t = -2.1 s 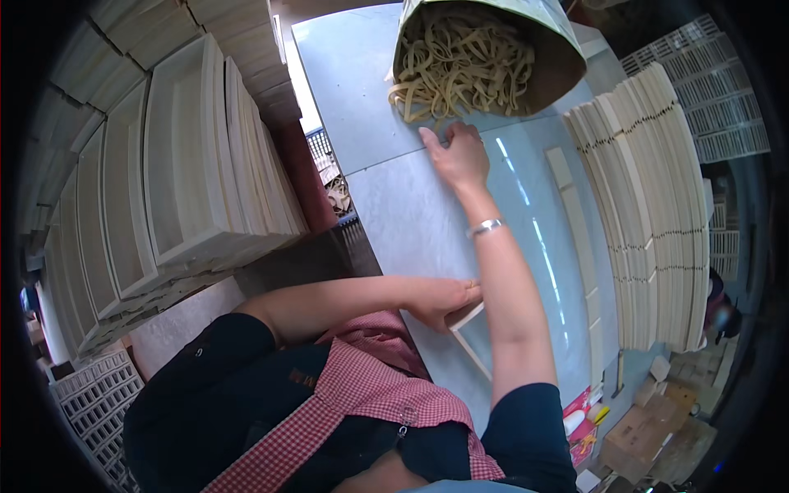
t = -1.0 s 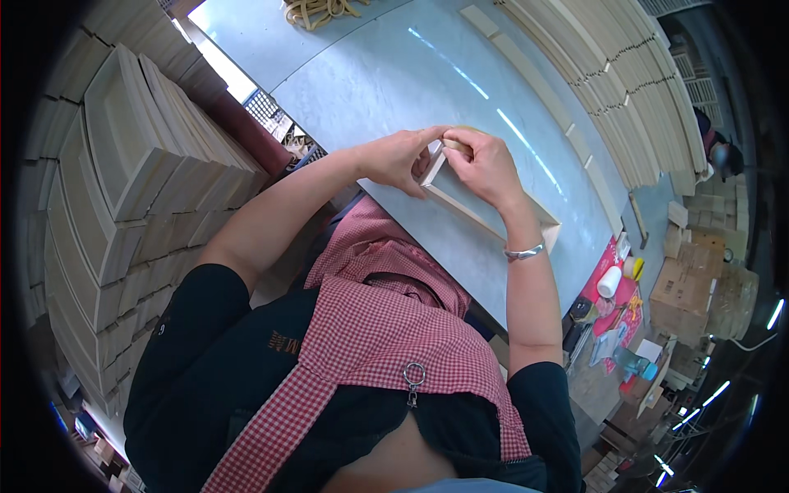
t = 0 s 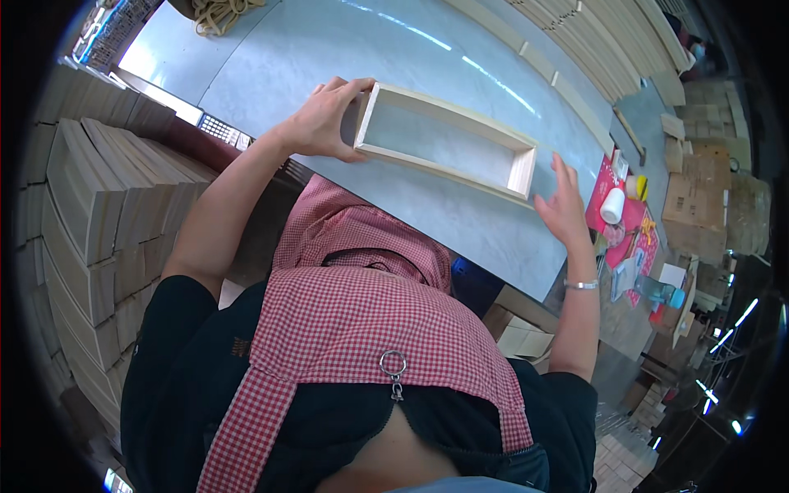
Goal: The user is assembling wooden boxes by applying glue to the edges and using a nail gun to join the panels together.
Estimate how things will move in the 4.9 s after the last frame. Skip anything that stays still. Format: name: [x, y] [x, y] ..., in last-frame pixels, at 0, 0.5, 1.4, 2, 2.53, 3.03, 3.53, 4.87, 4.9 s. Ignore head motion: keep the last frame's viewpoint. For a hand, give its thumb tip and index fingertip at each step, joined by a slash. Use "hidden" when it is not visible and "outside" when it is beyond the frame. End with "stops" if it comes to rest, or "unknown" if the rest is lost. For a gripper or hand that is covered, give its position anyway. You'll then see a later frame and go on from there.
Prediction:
rectangular wooden box frame: [446, 142] [441, 150] [445, 146] [480, 136] [468, 139] [492, 106] [466, 84] [398, 93] [398, 93]
tan rubber band: [444, 173] [436, 168] [441, 166] [438, 161] [454, 130] [469, 103] [445, 109] hidden hidden
white glue bottle with red nozzle: [613, 205] [613, 205] [613, 205] [613, 205] [613, 205] [618, 203] [641, 205] [432, 130] [432, 129]
left hand: [359, 154]/[373, 85] [346, 129]/[357, 77] [356, 124]/[358, 124] [353, 117]/[357, 107] [344, 129]/[344, 108] [436, 65]/[425, 72] [440, 42]/[431, 53] [425, 202]/[430, 175] [425, 202]/[430, 175]
right hand: [545, 192]/[554, 155] [517, 195]/[527, 162] [516, 196]/[528, 167] [523, 197]/[522, 181] [555, 191]/[563, 182] [611, 198]/[619, 210] [648, 214]/[640, 215] [436, 144]/[466, 109] [434, 143]/[465, 108]

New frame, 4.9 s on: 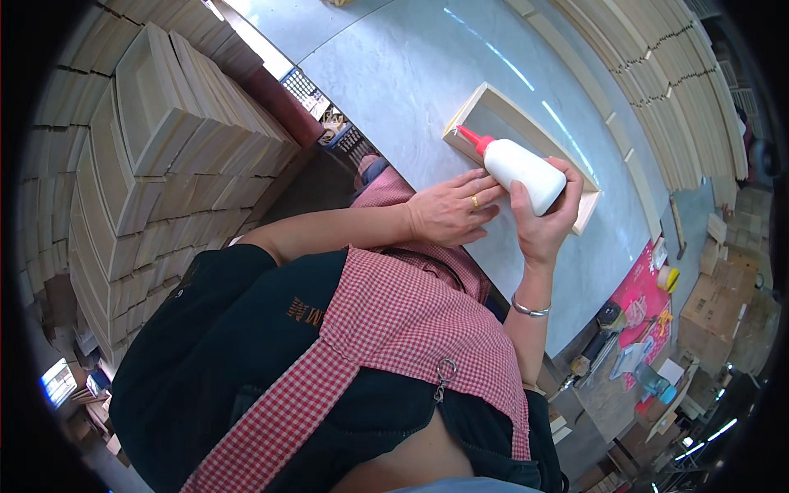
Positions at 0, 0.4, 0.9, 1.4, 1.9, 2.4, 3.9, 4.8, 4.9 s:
white glue bottle with red nozzle: [520, 171] [528, 157] [540, 131] [578, 175] [610, 226] [616, 255] [566, 236] [625, 288] [642, 295]
right hand: [515, 184]/[551, 161] [519, 169]/[556, 149] [533, 140]/[567, 129] [572, 181]/[602, 177] [606, 228]/[630, 232] [612, 257]/[633, 262] [567, 242]/[591, 237] [621, 294]/[625, 303] [633, 294]/[635, 309]

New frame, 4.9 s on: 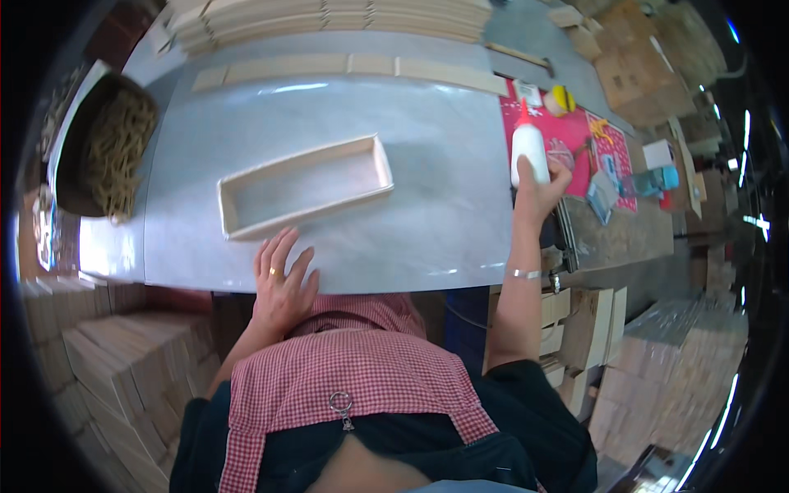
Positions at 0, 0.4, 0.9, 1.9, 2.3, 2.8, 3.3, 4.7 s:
white glue bottle with red nozzle: [528, 152] [535, 129] stops
bundle of thin wooden strips: hidden hidden [520, 406] [519, 409] [543, 432] [634, 243] [609, 231] [609, 231]
left hand: [313, 273]/[311, 253] [295, 220]/[306, 181] [274, 211]/[290, 168] [269, 184]/[294, 143] [262, 189]/[286, 148] [256, 211]/[275, 169] [251, 194]/[270, 155] [242, 234]/[228, 219]
right hand: [523, 157]/[543, 164] [534, 133]/[544, 137] [558, 402]/[555, 402] [489, 412]/[489, 417] [519, 416]/[518, 421] [608, 246]/[614, 253] [600, 257]/[609, 266] [382, 209]/[359, 164]

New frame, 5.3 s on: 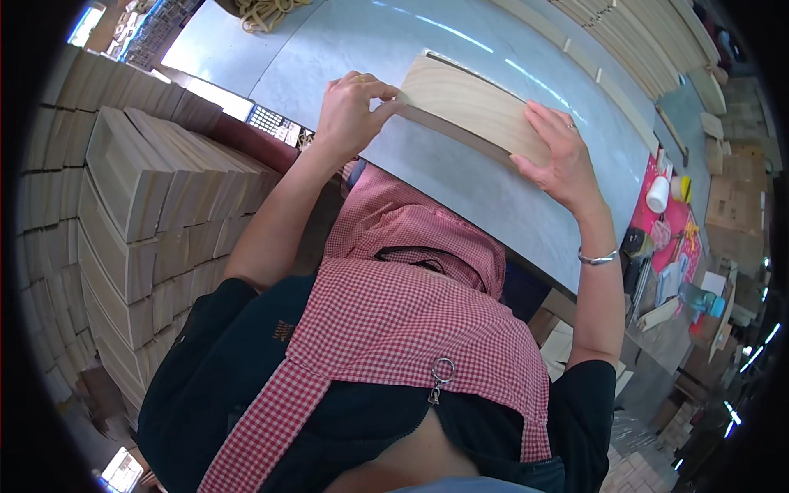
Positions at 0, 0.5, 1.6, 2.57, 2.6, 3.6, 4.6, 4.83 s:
wide wooden panel: [475, 108] [480, 119] [487, 130] stops
thin wooden strip: hidden hidden hidden [657, 319] [658, 322] [529, 89] [501, 94] [504, 94]
left hand: [398, 105]/[394, 97] [396, 104]/[392, 95] [367, 109]/[367, 102] [308, 93]/[304, 70] [306, 89]/[302, 67] [441, 45]/[440, 42] [422, 57]/[425, 52] [424, 54]/[428, 48]
right hand: [522, 157]/[526, 112] [554, 156]/[564, 137] [547, 196]/[549, 193] [648, 326]/[643, 332] [650, 331]/[645, 336] [600, 145]/[601, 136] [575, 145]/[574, 137] [576, 142]/[576, 135]

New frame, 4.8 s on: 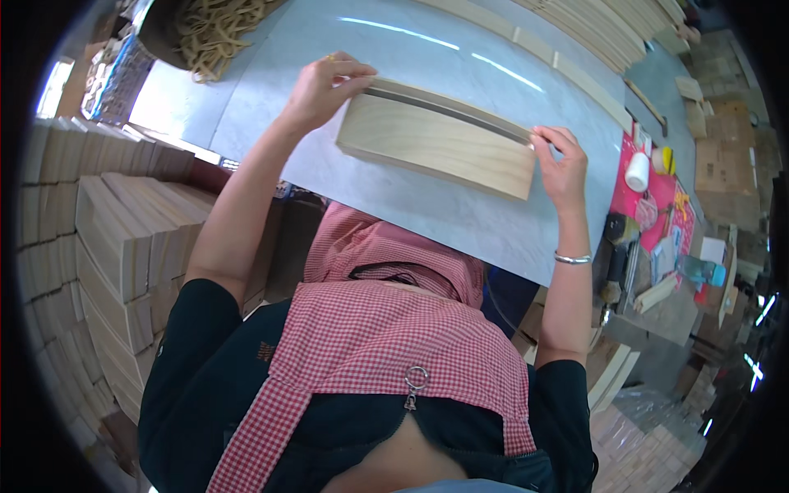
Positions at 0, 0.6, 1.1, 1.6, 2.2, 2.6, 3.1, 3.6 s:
rectangular wooden box frame: [432, 174] [432, 174] [432, 174] [432, 174] [432, 174] [432, 174] [492, 195] [488, 195]
thin wooden strip: [452, 104] [452, 105] [447, 108] [449, 109] [449, 109] [423, 102] stops
left hand: [364, 79]/[368, 72] [362, 80]/[361, 79] [351, 84]/[353, 82] [345, 97]/[347, 95] [349, 99]/[337, 73] [479, 186]/[493, 143] [478, 186]/[492, 149] [476, 186]/[510, 137]
right hand: [537, 139]/[536, 131] [538, 136]/[538, 138] [538, 145]/[536, 144] [535, 159]/[535, 158] [537, 170]/[539, 163] [515, 210]/[521, 204] [514, 204]/[517, 207] [527, 167]/[530, 162]

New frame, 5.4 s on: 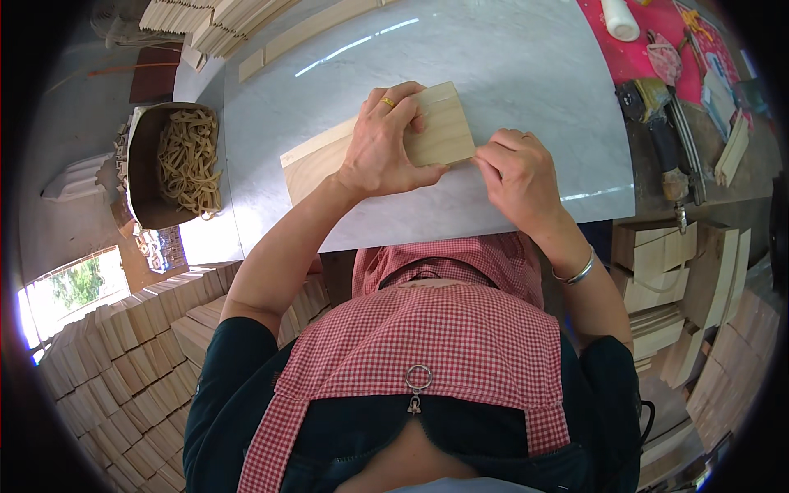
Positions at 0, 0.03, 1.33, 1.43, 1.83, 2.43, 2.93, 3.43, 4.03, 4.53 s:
rectangular wooden box frame: [459, 163] [459, 163] hidden hidden hidden [327, 208] [346, 200] [351, 200] stops
thin wooden strip: [345, 128] [345, 128] [345, 131] [346, 131] [350, 128] [367, 109] [375, 102] [382, 100] stops
yellow and black pneumatic nail gun: [660, 138] [660, 138] [660, 138] [660, 138] [660, 138] [660, 124] [653, 113] [514, 138] [498, 115] [494, 119]
left hand: [435, 167]/[416, 127] [435, 167]/[416, 127] [439, 166]/[437, 99] [440, 166]/[438, 100] [439, 160]/[432, 96] [449, 132]/[426, 87] [456, 124]/[430, 83] [459, 124]/[434, 82] unknown
right hand: [486, 157]/[493, 166] [487, 157]/[493, 164] [460, 110]/[460, 107] [462, 110]/[461, 108] [630, 130]/[638, 127] [662, 157]/[681, 135] [655, 139]/[662, 126] [543, 158]/[565, 151] [527, 133]/[548, 128] [520, 134]/[541, 141]

